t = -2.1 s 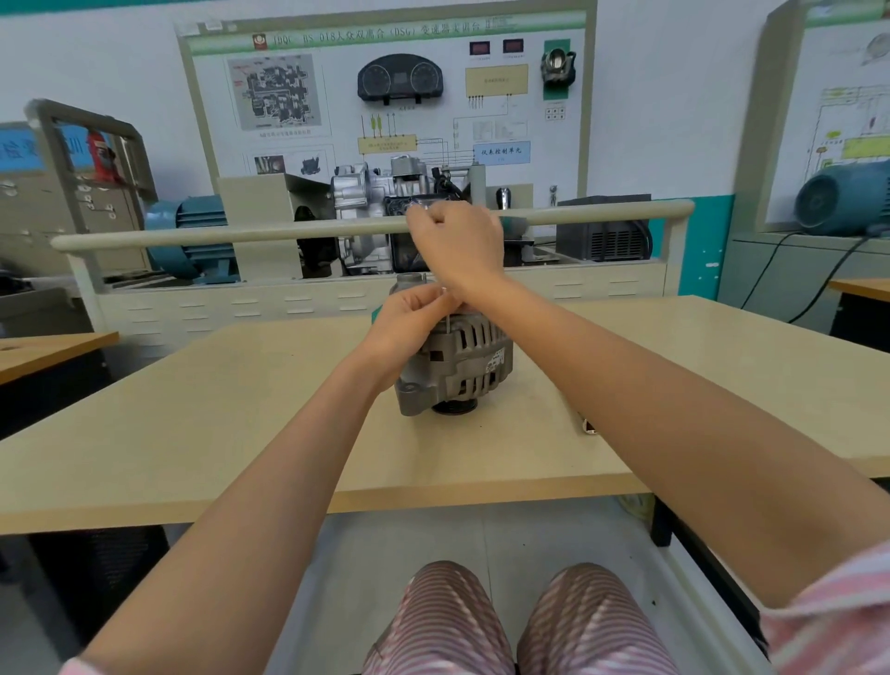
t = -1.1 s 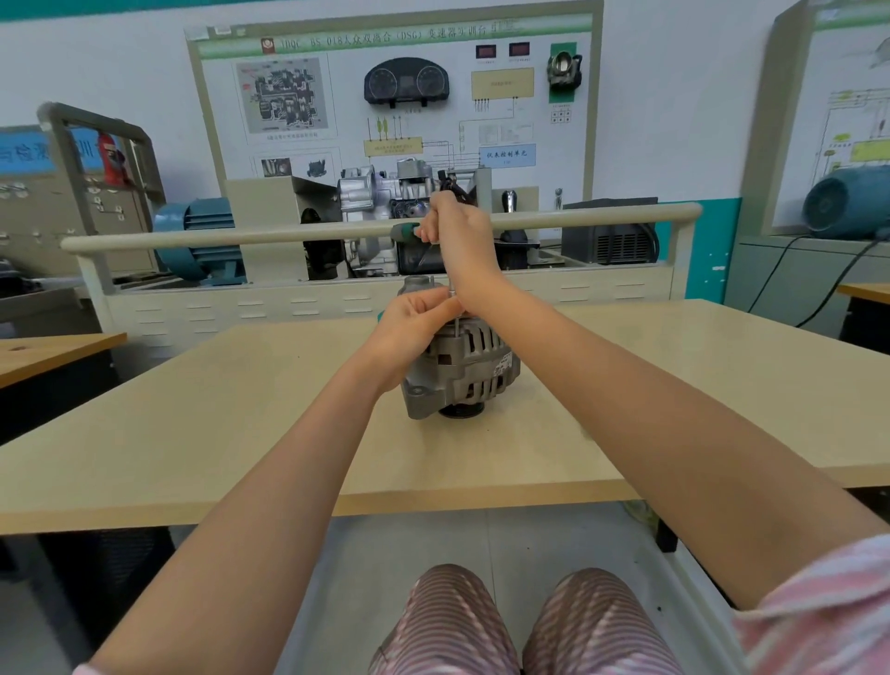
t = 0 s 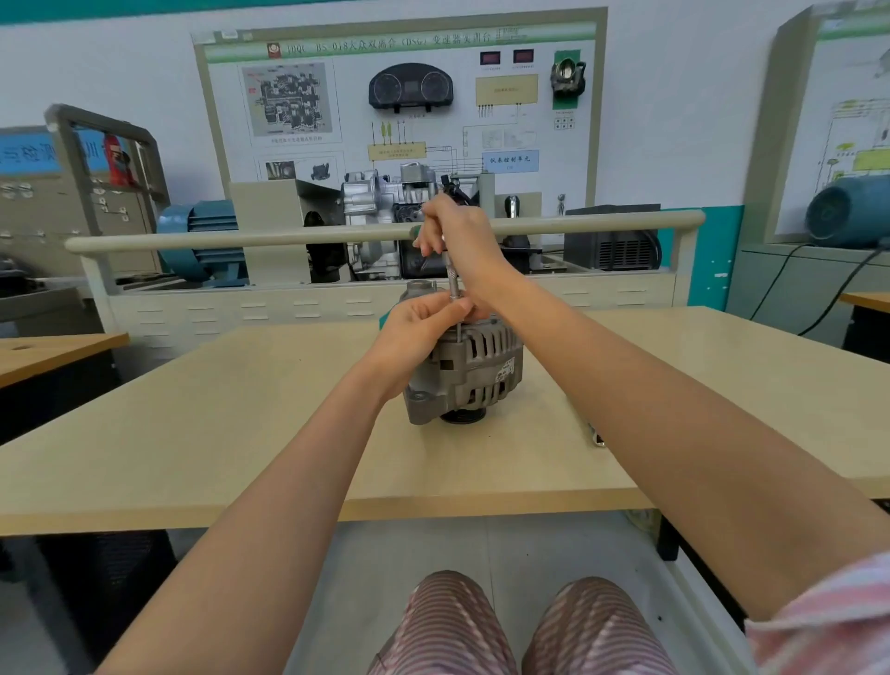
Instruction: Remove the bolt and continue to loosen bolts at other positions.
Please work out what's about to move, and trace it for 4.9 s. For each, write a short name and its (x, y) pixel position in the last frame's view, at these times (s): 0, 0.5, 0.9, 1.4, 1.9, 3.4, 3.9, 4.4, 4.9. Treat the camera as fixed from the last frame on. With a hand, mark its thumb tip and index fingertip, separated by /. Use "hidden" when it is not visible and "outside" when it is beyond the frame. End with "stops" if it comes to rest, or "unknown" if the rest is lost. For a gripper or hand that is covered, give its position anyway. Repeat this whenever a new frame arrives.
green-handled ratchet wrench with socket: (438, 234) (470, 219) (521, 236) (423, 239) (439, 219) (525, 238) (450, 236) (491, 226) (478, 221)
left hand: (466, 302)/(482, 304) (452, 316)/(461, 327) (466, 311)/(477, 316) (465, 301)/(481, 306) (467, 305)/(483, 308) (454, 314)/(466, 323) (469, 299)/(488, 302) (466, 307)/(482, 314) (467, 302)/(483, 309)
right hand: (424, 210)/(433, 247) (411, 222)/(425, 261) (422, 231)/(443, 249) (414, 204)/(435, 228) (428, 204)/(438, 250) (430, 234)/(446, 233) (434, 208)/(445, 242) (427, 216)/(435, 257) (417, 208)/(433, 255)

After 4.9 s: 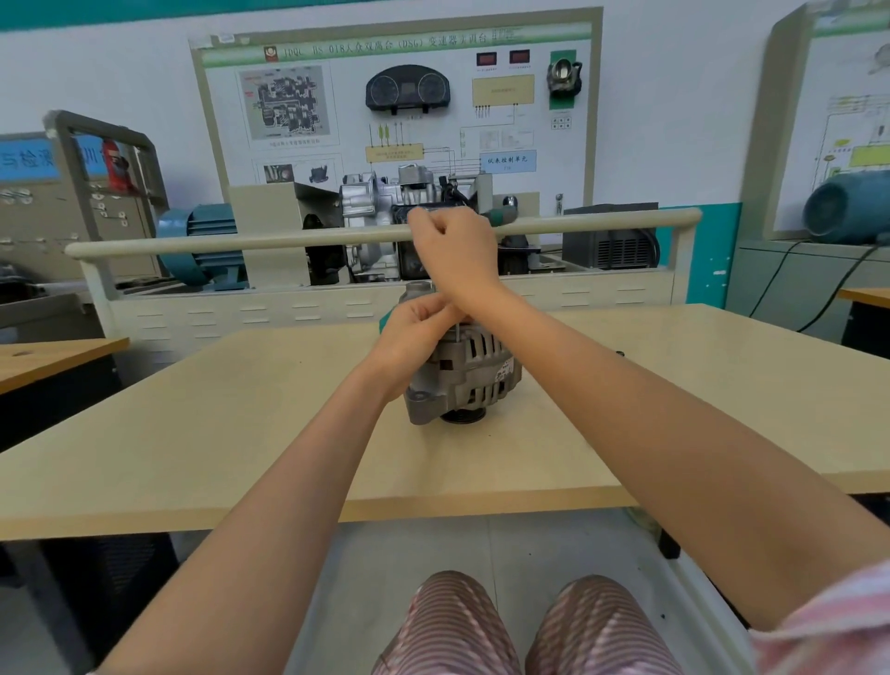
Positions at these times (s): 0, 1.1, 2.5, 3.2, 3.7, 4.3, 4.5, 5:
green-handled ratchet wrench with socket: (476, 221) (520, 232) (529, 245) (435, 237) (511, 228) (435, 238) (478, 226) (493, 224)
left hand: (465, 302)/(481, 309) (453, 317)/(463, 324) (448, 321)/(455, 327) (467, 302)/(483, 306) (459, 311)/(472, 318) (466, 303)/(483, 304) (463, 310)/(474, 320) (464, 302)/(479, 308)
right hand: (415, 209)/(432, 256) (417, 228)/(429, 251) (423, 238)/(448, 232) (438, 203)/(445, 236) (416, 222)/(430, 261) (437, 201)/(444, 237) (420, 215)/(425, 255) (420, 209)/(430, 258)

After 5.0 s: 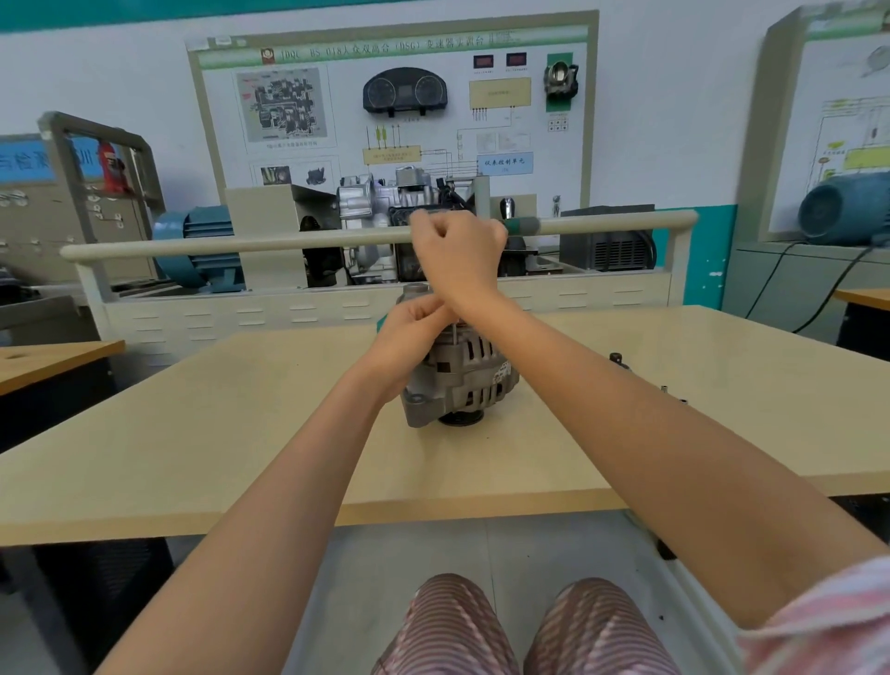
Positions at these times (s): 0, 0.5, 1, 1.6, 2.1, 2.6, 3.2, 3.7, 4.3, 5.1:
green-handled ratchet wrench with socket: (489, 227) (444, 240) (516, 234) (439, 241) (521, 238) (437, 240) (518, 235) (433, 238) (521, 237) (432, 238)
left hand: (461, 304)/(477, 311) (463, 303)/(479, 302) (440, 323)/(457, 324) (464, 302)/(480, 305) (457, 315)/(468, 326) (464, 300)/(480, 299) (449, 323)/(455, 329) (464, 298)/(483, 299) (443, 323)/(452, 327) (463, 306)/(479, 310)
right hand: (416, 211)/(427, 260) (433, 200)/(442, 233) (416, 250)/(436, 238) (434, 197)/(446, 234) (415, 232)/(435, 247) (438, 195)/(451, 230) (413, 236)/(432, 254) (437, 195)/(456, 224) (413, 238)/(436, 238) (428, 202)/(438, 238)

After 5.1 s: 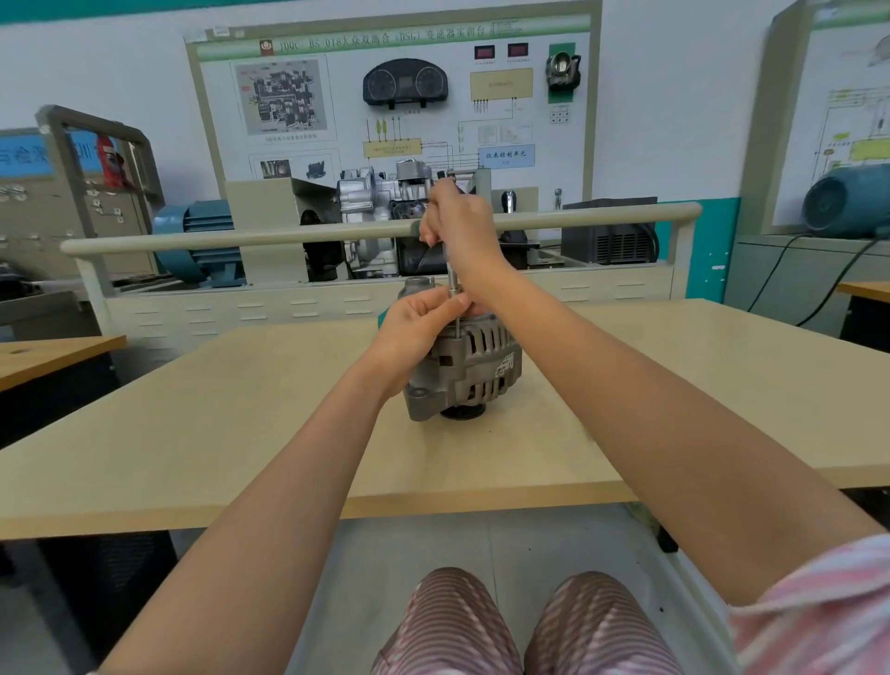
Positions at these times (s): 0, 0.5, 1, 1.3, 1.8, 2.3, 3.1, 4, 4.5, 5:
green-handled ratchet wrench with socket: (434, 230) (495, 217) (439, 218) (524, 230) (445, 232) (531, 237) (533, 275) (562, 358) (563, 353) (563, 350)
left hand: (465, 299)/(482, 303) (462, 298)/(476, 306) (465, 297)/(481, 300) (450, 316)/(457, 321) (465, 294)/(478, 293) (469, 296)/(482, 299) (472, 319)/(477, 292) (479, 302)/(460, 315) (477, 313)/(463, 317) (467, 311)/(473, 307)
right hand: (430, 193)/(440, 229) (403, 211)/(422, 255) (428, 191)/(434, 234) (410, 232)/(435, 234) (425, 198)/(438, 240) (454, 239)/(437, 211) (483, 242)/(493, 254) (484, 301)/(475, 301) (487, 300)/(478, 304) (485, 301)/(478, 311)

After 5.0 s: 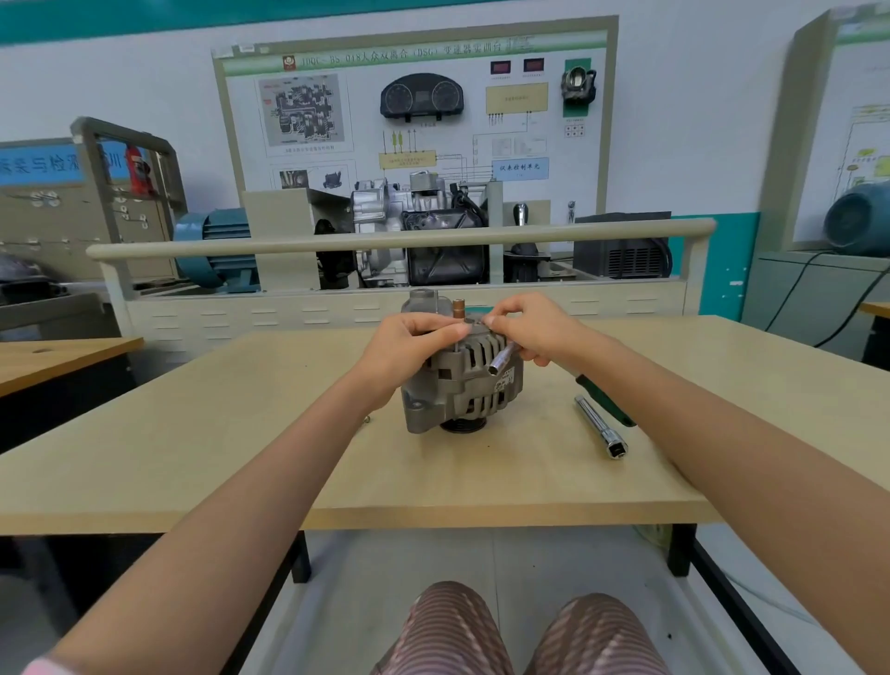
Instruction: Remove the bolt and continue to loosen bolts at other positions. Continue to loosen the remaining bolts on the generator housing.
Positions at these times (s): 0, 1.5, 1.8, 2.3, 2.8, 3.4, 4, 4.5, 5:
left hand: (467, 326)/(473, 322) (343, 399)/(353, 402) (349, 413)/(351, 415) (367, 419)/(356, 434) (371, 353)/(360, 350) (423, 332)/(422, 316) (457, 333)/(421, 313) (454, 325)/(424, 312) (404, 454)/(367, 366)
right hand: (487, 315)/(480, 325) (487, 312)/(481, 323) (487, 312)/(483, 326) (487, 312)/(480, 327) (506, 302)/(492, 298) (511, 315)/(504, 336) (499, 311)/(496, 332) (494, 316)/(499, 337) (490, 316)/(500, 331)

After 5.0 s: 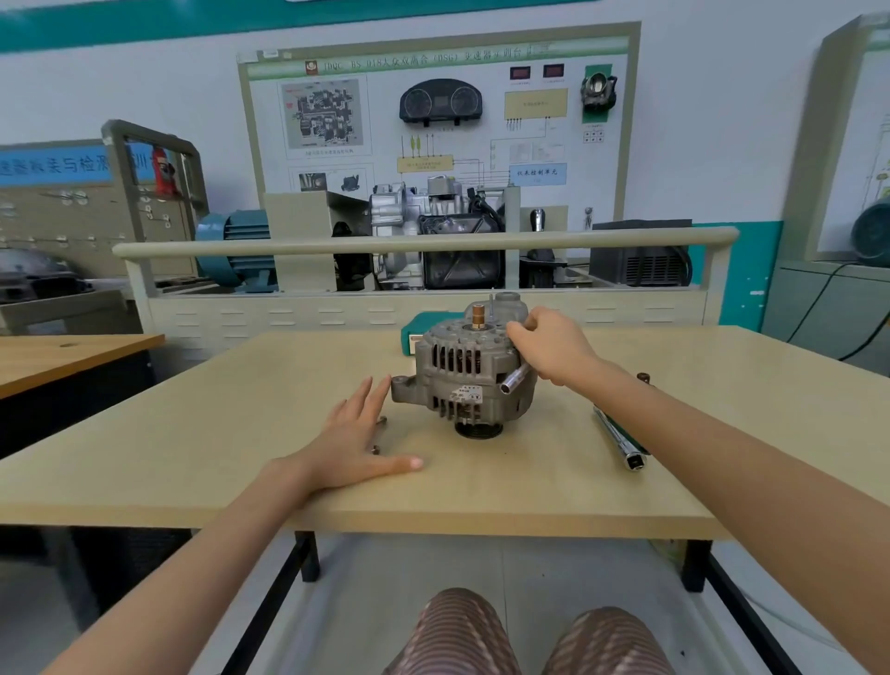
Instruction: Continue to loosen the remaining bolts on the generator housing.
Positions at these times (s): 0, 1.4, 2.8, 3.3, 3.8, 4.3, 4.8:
green-handled ratchet wrench with socket: (577, 388) (578, 386) (583, 372) (564, 290) (544, 273) (532, 276) (508, 268)
left hand: (421, 458)/(384, 369) (382, 411)/(363, 424) (460, 335)/(423, 316) (414, 331)/(409, 316) (453, 318)/(489, 318) (474, 322)/(493, 322) (475, 332)/(496, 338)
right hand: (509, 322)/(520, 337) (509, 323)/(520, 341) (517, 323)/(526, 342) (493, 255)/(498, 232) (464, 249)/(465, 222) (453, 261)/(458, 258) (445, 283)/(444, 289)

